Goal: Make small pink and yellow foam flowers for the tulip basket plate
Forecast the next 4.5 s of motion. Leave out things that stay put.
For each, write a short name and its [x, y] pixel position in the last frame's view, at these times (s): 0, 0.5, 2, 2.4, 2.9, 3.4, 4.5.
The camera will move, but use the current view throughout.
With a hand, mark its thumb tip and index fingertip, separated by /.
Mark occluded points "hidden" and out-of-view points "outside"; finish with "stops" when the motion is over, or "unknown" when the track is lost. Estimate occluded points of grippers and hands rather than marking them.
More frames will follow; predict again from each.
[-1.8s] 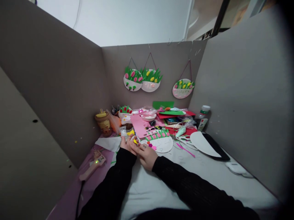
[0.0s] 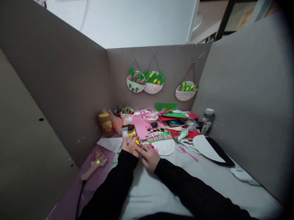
small yellow clay ball: [135, 149] [133, 148] hidden hidden hidden [160, 167] [148, 167]
left hand: [123, 136]/[133, 135] [121, 137]/[131, 135] [125, 137]/[134, 136] [126, 137]/[135, 136] [125, 137]/[131, 137] [130, 136]/[134, 137] [133, 137]/[136, 138]
right hand: [143, 159]/[134, 147] [142, 160]/[133, 148] [143, 153]/[138, 148] [143, 150]/[139, 148] [152, 146]/[150, 147] [163, 169]/[159, 166] [149, 168]/[152, 170]

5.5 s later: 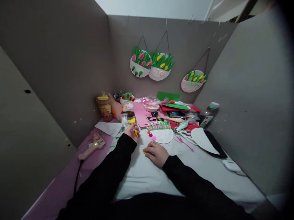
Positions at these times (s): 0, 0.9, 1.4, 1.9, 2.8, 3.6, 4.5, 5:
yellow foam clay lump: [136, 133] [141, 132] [144, 131] [146, 132] [146, 133] hidden hidden hidden
left hand: [133, 123]/[136, 125] [139, 125]/[143, 127] [146, 131]/[143, 129] [147, 130]/[143, 129] [147, 131]/[143, 129] [146, 130]/[142, 128] [146, 130]/[142, 129] [146, 131]/[144, 137]
right hand: [146, 153]/[143, 152] [144, 133]/[141, 132] [148, 132]/[145, 130] [148, 132]/[145, 131] [148, 133]/[145, 132] [146, 134]/[143, 128] [156, 127]/[153, 127] [147, 133]/[145, 131]

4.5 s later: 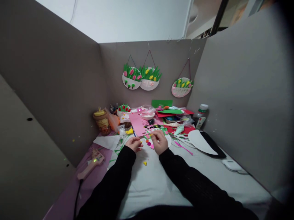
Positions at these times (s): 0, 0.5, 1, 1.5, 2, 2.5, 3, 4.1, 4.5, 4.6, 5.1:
yellow foam clay lump: hidden hidden [140, 144] [135, 138] [131, 132] [131, 131] [135, 137] [134, 137] [133, 138] [134, 138] [138, 143]
small yellow clay ball: [151, 136] hidden hidden hidden [133, 145] hidden hidden hidden [134, 152] [134, 153] hidden
left hand: [143, 140]/[139, 139] [144, 141]/[143, 147] [135, 134]/[143, 137] [121, 134]/[132, 133] [117, 134]/[129, 132] [117, 134]/[129, 131] [120, 134]/[132, 132] [120, 135]/[131, 132] [119, 135]/[130, 133] [121, 134]/[131, 133] [137, 137]/[139, 139]
right hand: [152, 136]/[149, 136] [145, 142]/[142, 140] [144, 146]/[141, 145] [136, 155]/[132, 146] [139, 158]/[133, 146] [139, 160]/[132, 148] [137, 157]/[132, 147] [137, 158]/[133, 152] [138, 155]/[133, 152] [138, 154]/[134, 152] [144, 144]/[142, 142]

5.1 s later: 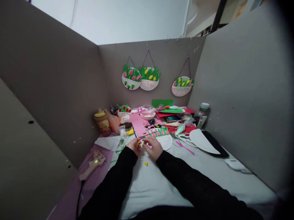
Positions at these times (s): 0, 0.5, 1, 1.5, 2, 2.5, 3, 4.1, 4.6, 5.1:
yellow foam clay lump: [138, 144] [138, 144] [137, 144] [135, 146] [137, 145] [139, 144] [137, 142] [134, 139] [131, 138] [133, 139]
left hand: [138, 138]/[140, 139] [145, 143]/[142, 145] [138, 139]/[136, 138] [138, 139]/[137, 137] [135, 136]/[135, 137] [128, 135]/[140, 137] [123, 136]/[135, 135] [119, 136]/[130, 133] stops
right hand: [144, 144]/[142, 143] [145, 143]/[144, 145] [149, 137]/[148, 138] [144, 143]/[143, 144] [144, 145]/[142, 145] [142, 148]/[138, 149] [140, 151]/[134, 147] [143, 155]/[134, 145] [142, 156]/[133, 145] [142, 159]/[131, 145]

